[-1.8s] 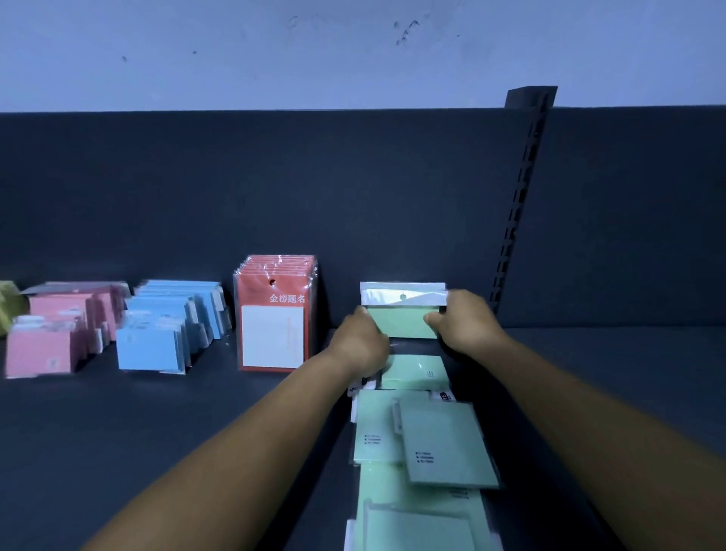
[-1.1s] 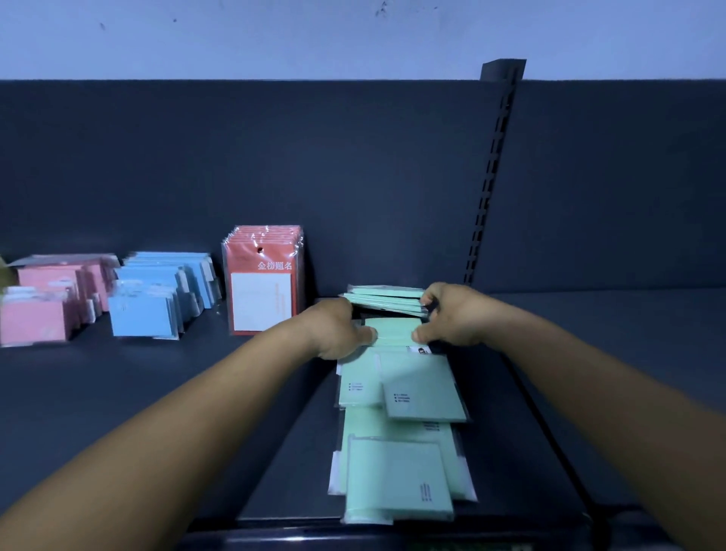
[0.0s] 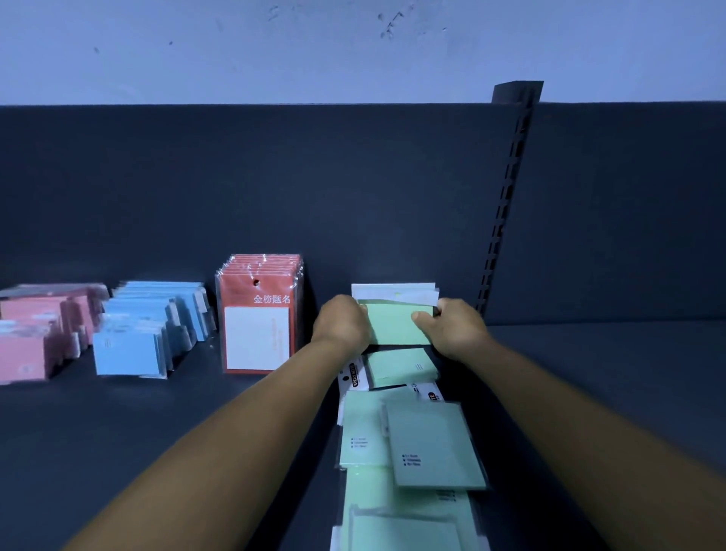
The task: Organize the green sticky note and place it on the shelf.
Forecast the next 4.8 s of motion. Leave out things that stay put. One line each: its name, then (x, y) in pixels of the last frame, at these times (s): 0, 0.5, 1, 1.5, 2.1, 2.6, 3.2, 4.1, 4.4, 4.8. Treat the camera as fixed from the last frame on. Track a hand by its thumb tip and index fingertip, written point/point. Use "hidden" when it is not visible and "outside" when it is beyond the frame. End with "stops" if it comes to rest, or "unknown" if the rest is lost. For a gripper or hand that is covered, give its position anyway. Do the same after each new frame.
square green sticky note pack: (366, 429) (366, 429) (366, 418) (385, 395) (319, 409) (310, 414) (323, 435) (322, 446) stops
green sticky note pack with barcode label: (424, 391) (424, 391) (424, 391) (424, 391) (424, 391) (413, 409) (413, 429) stops
wide green sticky note pack: (403, 498) (403, 498) (403, 498) (403, 498) (403, 498) (403, 498) (417, 528) (422, 339) (403, 312) (397, 330)
left hand: (352, 309)/(355, 327) (383, 337)/(358, 365) (370, 425)/(362, 405) (365, 369)/(362, 373) (275, 392)/(286, 391) (268, 388)/(274, 380) (336, 451)/(333, 401) (386, 381)/(368, 335) (370, 330)/(374, 312) (363, 342)/(352, 336)
right hand: (416, 311)/(433, 328) (413, 325)/(442, 343) (441, 442)/(435, 405) (404, 379)/(415, 361) (391, 373)/(432, 369) (395, 443)/(408, 398) (439, 545)/(426, 475) (470, 316)/(453, 310) (443, 290)/(424, 279) (430, 311)/(443, 302)

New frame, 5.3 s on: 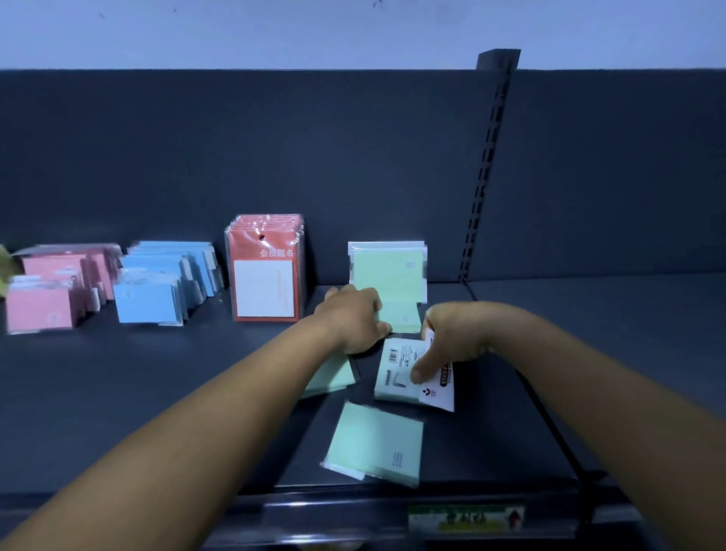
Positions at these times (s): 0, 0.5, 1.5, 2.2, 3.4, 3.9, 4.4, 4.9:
small green sticky note pack: (400, 318) (379, 318) (332, 319) (326, 348) hidden hidden hidden hidden
square green sticky note pack: (332, 376) (332, 376) (315, 390) (316, 390) hidden hidden hidden hidden
green sticky note pack with barcode label: (414, 374) (383, 321) (316, 367) (325, 380) hidden hidden hidden hidden
square green sticky note pack: (375, 443) (375, 443) (375, 443) (364, 448) (318, 357) (382, 327) (398, 319) (396, 315)
left hand: (392, 323)/(377, 305) (363, 308)/(367, 312) (268, 320)/(282, 329) (316, 371)/(297, 330) (313, 352)/(284, 357) (381, 328)/(363, 326) (402, 302)/(370, 312) (397, 325)/(372, 270)
right hand: (411, 381)/(425, 353) (384, 307)/(387, 319) (343, 340)/(336, 300) (372, 499)/(369, 414) (308, 346)/(345, 349) (359, 321)/(392, 301) (380, 290)/(406, 298) (397, 322)/(414, 273)

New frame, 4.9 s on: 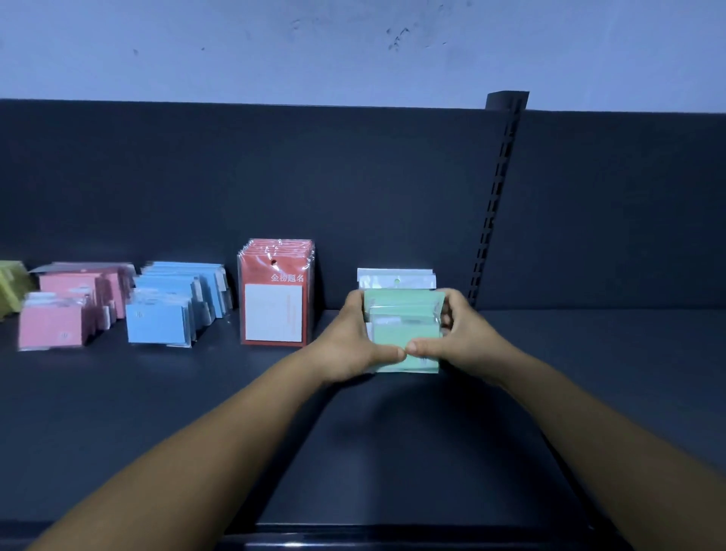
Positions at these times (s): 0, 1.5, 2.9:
square green sticky note pack: (404, 344) (402, 322) (404, 326)
left hand: (405, 355)/(381, 298) (383, 324)/(360, 285) (391, 315)/(380, 263)
right hand: (405, 351)/(422, 301) (405, 328)/(423, 293) (406, 321)/(419, 262)

